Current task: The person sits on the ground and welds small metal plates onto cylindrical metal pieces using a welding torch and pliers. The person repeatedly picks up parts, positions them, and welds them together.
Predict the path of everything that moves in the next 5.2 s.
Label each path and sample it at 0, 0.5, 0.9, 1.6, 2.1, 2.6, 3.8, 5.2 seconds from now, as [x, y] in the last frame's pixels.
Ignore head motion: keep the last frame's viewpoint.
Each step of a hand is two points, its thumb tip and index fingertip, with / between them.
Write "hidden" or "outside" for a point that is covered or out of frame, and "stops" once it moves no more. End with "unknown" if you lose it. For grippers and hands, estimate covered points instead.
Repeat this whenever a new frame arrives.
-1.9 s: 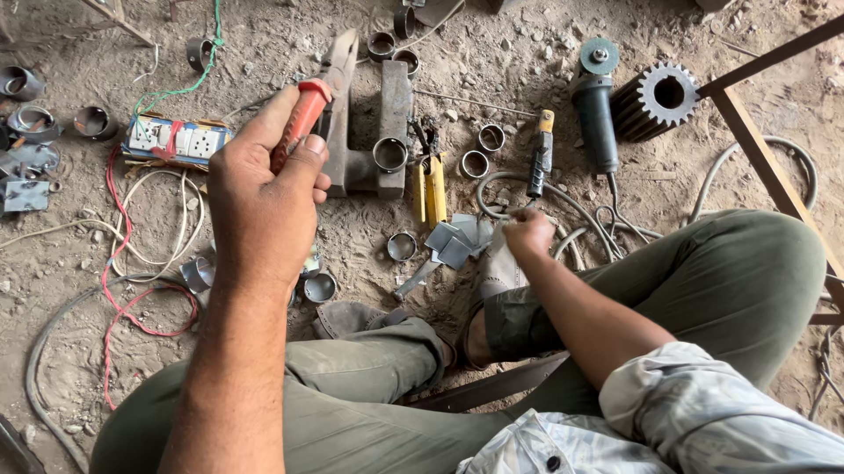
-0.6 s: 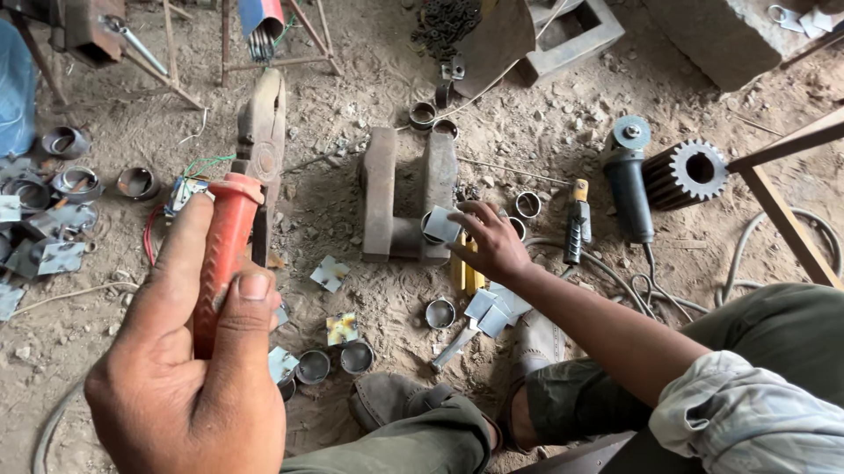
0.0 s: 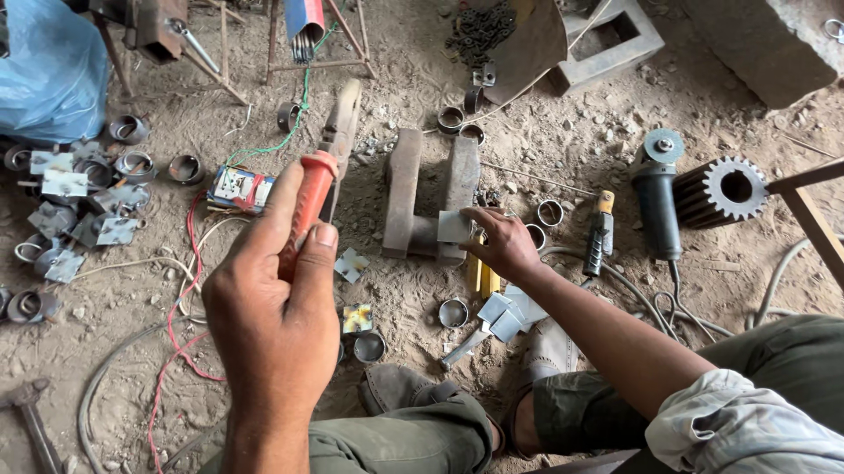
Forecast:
red-handled pliers: [320, 171] [325, 175] [329, 175] [326, 175] [332, 180] [335, 179] [336, 185] [339, 187]
left hand: [326, 229]/[297, 165] [329, 234]/[301, 165] [332, 232]/[303, 168] [330, 232]/[301, 167] [335, 238]/[308, 176] [338, 236]/[310, 173] stops
right hand: [461, 248]/[464, 212] [465, 244]/[467, 218] [471, 242]/[473, 214] [468, 245]/[469, 218] [467, 244]/[469, 219] [467, 244]/[468, 219] [465, 243]/[467, 220] [468, 245]/[472, 191]

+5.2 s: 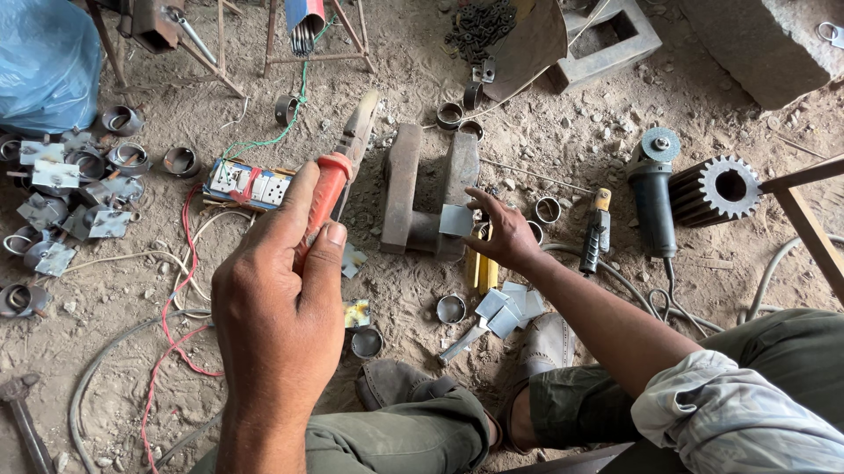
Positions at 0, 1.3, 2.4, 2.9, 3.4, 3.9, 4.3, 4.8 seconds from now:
red-handled pliers: [335, 175] [340, 177] [341, 178] [342, 181] [382, 199] [382, 247] [389, 210] [390, 200]
left hand: [334, 228]/[310, 166] [338, 231]/[316, 172] [338, 232]/[315, 171] [337, 232]/[317, 172] [372, 222]/[373, 203] [394, 262]/[375, 247] [394, 229]/[374, 207] [396, 226]/[373, 199]
right hand: [464, 241]/[468, 187] [465, 241]/[468, 189] [463, 243]/[468, 191] [463, 247]/[471, 190] [510, 208]/[526, 159] [567, 232]/[600, 230] [449, 270]/[461, 202] [437, 246]/[440, 185]

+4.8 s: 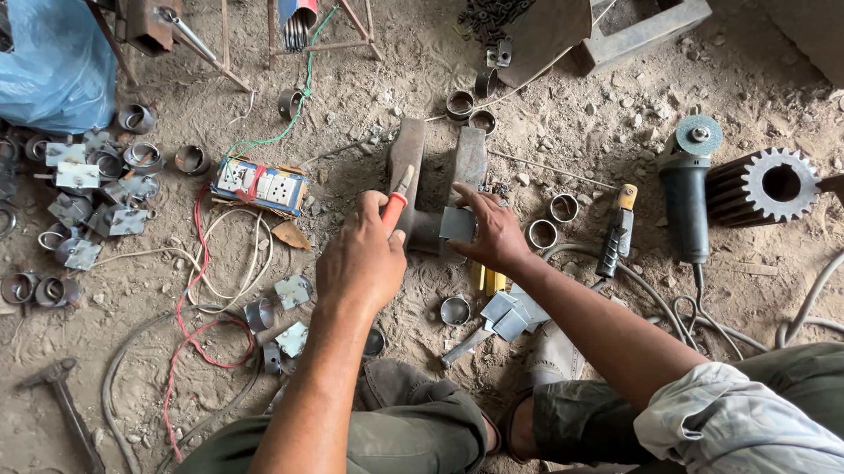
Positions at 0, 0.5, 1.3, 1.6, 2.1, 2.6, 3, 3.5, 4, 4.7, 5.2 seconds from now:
red-handled pliers: [394, 208] [399, 208] [429, 246] stops
yellow and black welding electrode holder: [618, 230] [618, 230] [614, 232] [613, 233] [618, 238] [698, 230] [728, 313] [638, 376] [632, 370] stops
left hand: [400, 235]/[378, 206] [402, 235]/[383, 208] [434, 262]/[407, 253] [435, 270]/[408, 248] [428, 270]/[411, 258] [430, 268]/[411, 257] [429, 273]/[410, 255] [428, 275]/[407, 243] stops
right hand: [453, 246]/[457, 183] [452, 248]/[459, 182] [597, 235]/[636, 222] [599, 234]/[614, 244] [620, 227]/[617, 242] [700, 219]/[693, 220] [690, 310]/[695, 291] [591, 396]/[611, 354] [585, 392]/[605, 349] [587, 390]/[608, 367] [586, 390]/[607, 366]

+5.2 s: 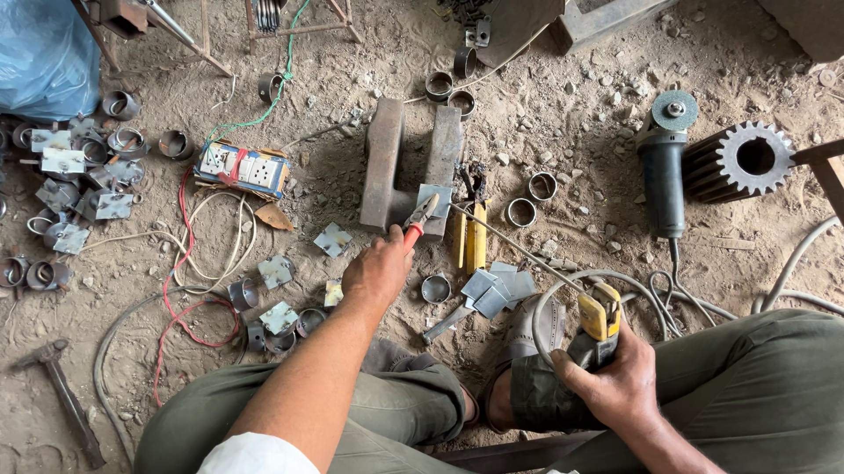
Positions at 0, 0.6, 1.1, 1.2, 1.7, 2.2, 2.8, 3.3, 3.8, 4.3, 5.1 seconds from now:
yellow and black welding electrode holder: [596, 328] [605, 332] [601, 328] [614, 321] [578, 272] [573, 277] stops
right hand: [558, 355]/[579, 332] [561, 356]/[582, 334] [560, 354]/[584, 336] [566, 340]/[592, 328] [545, 289]/[569, 285] [544, 296]/[565, 284] stops

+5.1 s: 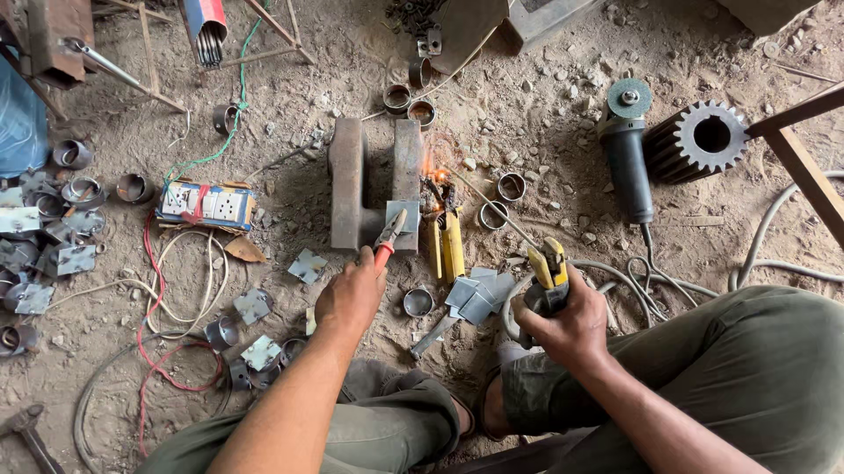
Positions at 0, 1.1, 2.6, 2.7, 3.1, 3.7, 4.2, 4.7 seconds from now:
yellow and black welding electrode holder: [549, 280] [570, 342] hidden hidden [571, 307] [575, 315] [558, 327] [559, 326]
right hand: [519, 305]/[540, 288] [534, 370]/[548, 330] [566, 367]/[583, 335] [572, 356]/[590, 328] [539, 338]/[558, 308] [540, 343]/[555, 318] [525, 354]/[541, 314] [529, 351]/[543, 321]

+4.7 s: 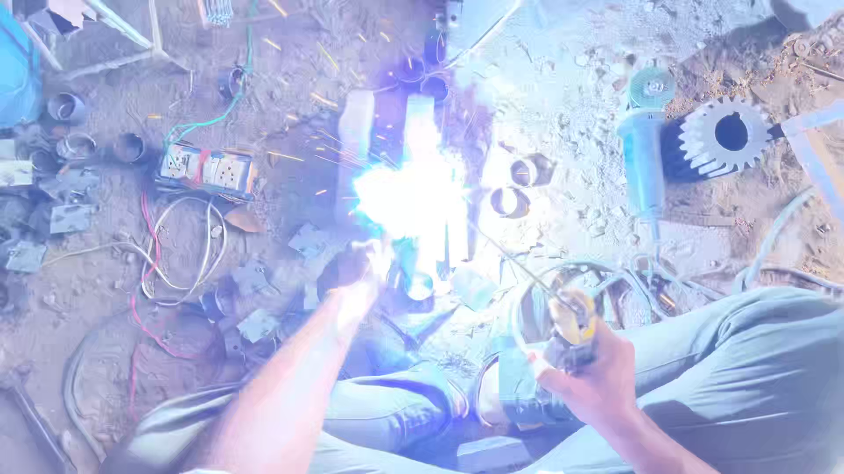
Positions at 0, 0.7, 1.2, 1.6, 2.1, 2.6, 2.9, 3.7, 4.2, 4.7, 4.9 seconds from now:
yellow and black welding electrode holder: [570, 331] [572, 331] [575, 328] [560, 349] [567, 337] [569, 336] [578, 335] [585, 329] [574, 331] stops
right hand: [536, 355]/[552, 325] [536, 357]/[554, 315] [539, 355]/[557, 325] [530, 362]/[554, 322] [530, 359]/[557, 301] [532, 360]/[550, 312] [540, 361]/[558, 315] [544, 356]/[562, 324] [537, 356]/[555, 316] [536, 357]/[553, 321] [537, 356]/[553, 332]

